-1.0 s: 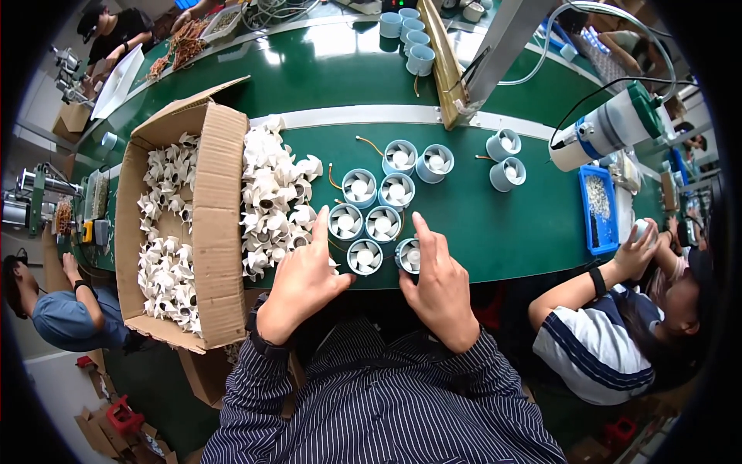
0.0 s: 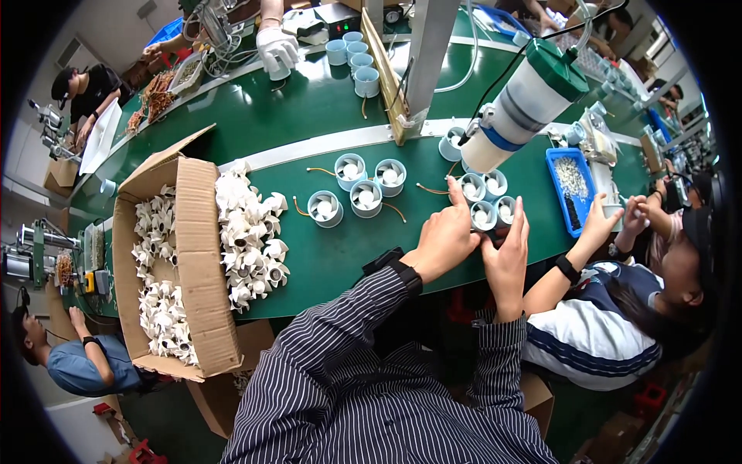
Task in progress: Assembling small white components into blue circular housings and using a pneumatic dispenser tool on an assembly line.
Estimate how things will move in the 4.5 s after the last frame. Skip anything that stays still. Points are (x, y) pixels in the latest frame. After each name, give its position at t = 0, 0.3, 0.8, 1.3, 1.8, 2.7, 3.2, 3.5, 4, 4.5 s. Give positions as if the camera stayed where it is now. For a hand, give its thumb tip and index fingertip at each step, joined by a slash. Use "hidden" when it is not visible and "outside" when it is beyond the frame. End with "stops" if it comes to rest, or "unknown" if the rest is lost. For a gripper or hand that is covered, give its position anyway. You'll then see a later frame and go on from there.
blue housing with white fan: (470, 188) (509, 193) stops
blue housing with white fan: (494, 184) (513, 179) stops
blue housing with white fan: (482, 216) (520, 221) stops
blue housing with white fan: (506, 211) (524, 205) stops
blue housing with white fan: (325, 209) (325, 209) (345, 192) (437, 181) (468, 178) stops
blue housing with white fan: (366, 198) (366, 198) (376, 200) (458, 205) (485, 204) stops
blue housing with white fan: (350, 172) (350, 172) (357, 166) (438, 152) (465, 151) stops
blue housing with white fan: (390, 176) (390, 176) (390, 176) (466, 168) (494, 170) stops
empty blue housing: (277, 67) (277, 67) (277, 67) (277, 67) (277, 67) (330, 124) (343, 138) (316, 197) (314, 204) (319, 214)
empty blue housing: (366, 81) (366, 81) (366, 81) (366, 81) (366, 81) (366, 81) (378, 166) (348, 211) (341, 242) (326, 248)
empty blue housing: (362, 65) (362, 65) (362, 65) (362, 65) (362, 65) (394, 127) (412, 165) (386, 200) (388, 230) (361, 257)
empty blue housing: (336, 52) (336, 52) (336, 52) (336, 52) (336, 52) (354, 98) (367, 134) (359, 158) (341, 217) (341, 217)
empty blue housing: (357, 51) (357, 51) (357, 51) (357, 51) (357, 51) hidden hidden hidden (410, 185) (386, 239)
empty blue housing: (352, 39) (352, 39) (352, 39) (352, 39) (352, 39) hidden hidden hidden (385, 195) (378, 205)
left hand: (474, 235)/(443, 178) (407, 268)/(390, 217) (344, 223)/(342, 158) (434, 201)/(412, 150) (433, 214)/(426, 175) (370, 297)/(351, 248) (365, 283)/(338, 236) (346, 274)/(298, 227) (316, 256)/(297, 198) (327, 269)/(310, 207)
right hand: (488, 235)/(523, 197) (485, 258)/(508, 232) (401, 241)/(426, 181) (449, 222)/(459, 197) (464, 228)/(473, 212) (344, 58)/(355, 48) (343, 124)/(359, 118) (341, 176)/(364, 166) (384, 183)/(394, 166) (400, 222)/(412, 195)

